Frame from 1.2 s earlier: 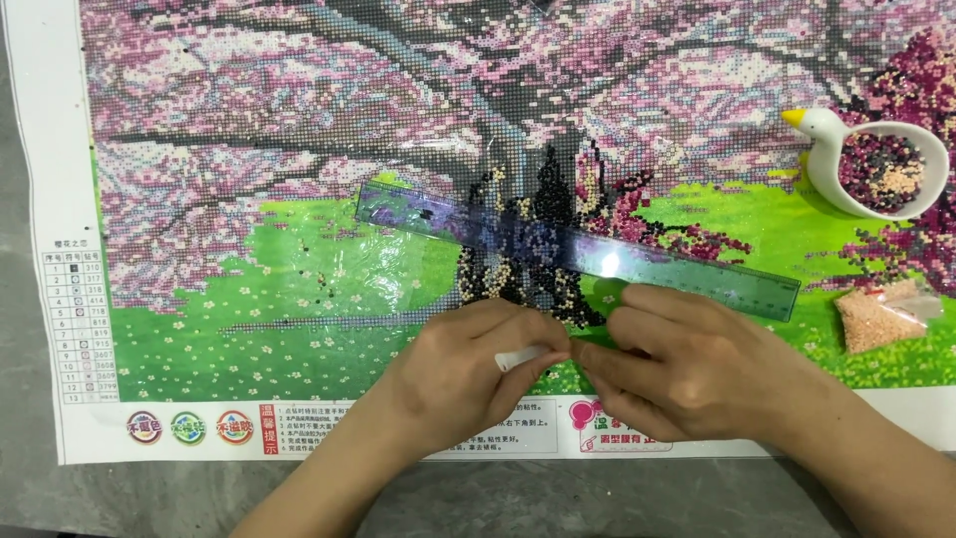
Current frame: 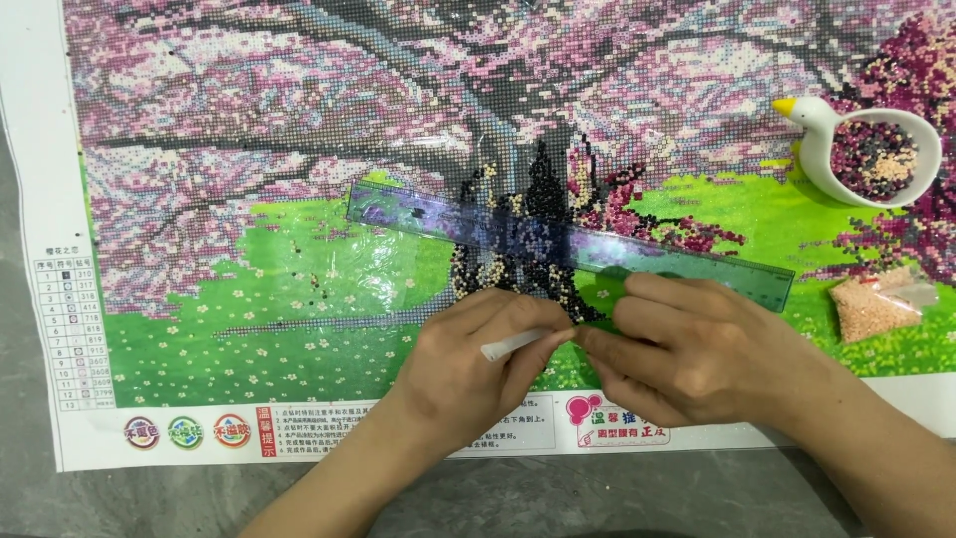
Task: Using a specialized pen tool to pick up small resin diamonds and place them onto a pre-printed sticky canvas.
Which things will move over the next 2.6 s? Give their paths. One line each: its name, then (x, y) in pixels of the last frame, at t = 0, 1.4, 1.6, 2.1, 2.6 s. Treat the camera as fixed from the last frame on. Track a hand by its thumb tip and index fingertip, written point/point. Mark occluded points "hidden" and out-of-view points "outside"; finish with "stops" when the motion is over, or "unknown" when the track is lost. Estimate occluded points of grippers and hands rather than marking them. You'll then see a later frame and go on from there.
translucent white diamond pen: (514, 344) (565, 338) (608, 333) (595, 378) (540, 421)
transparent blue ruler: (569, 245) (539, 318) (542, 314) (515, 298) (497, 310)
left hand: (567, 334)/(563, 321) (535, 361)/(577, 324) (512, 361)/(538, 343) (493, 410)/(494, 406) (492, 467)/(496, 433)
right hand: (585, 358)/(593, 338) (578, 357)/(613, 364) (585, 354)/(569, 328) (593, 348)/(579, 331) (588, 347)/(561, 314)

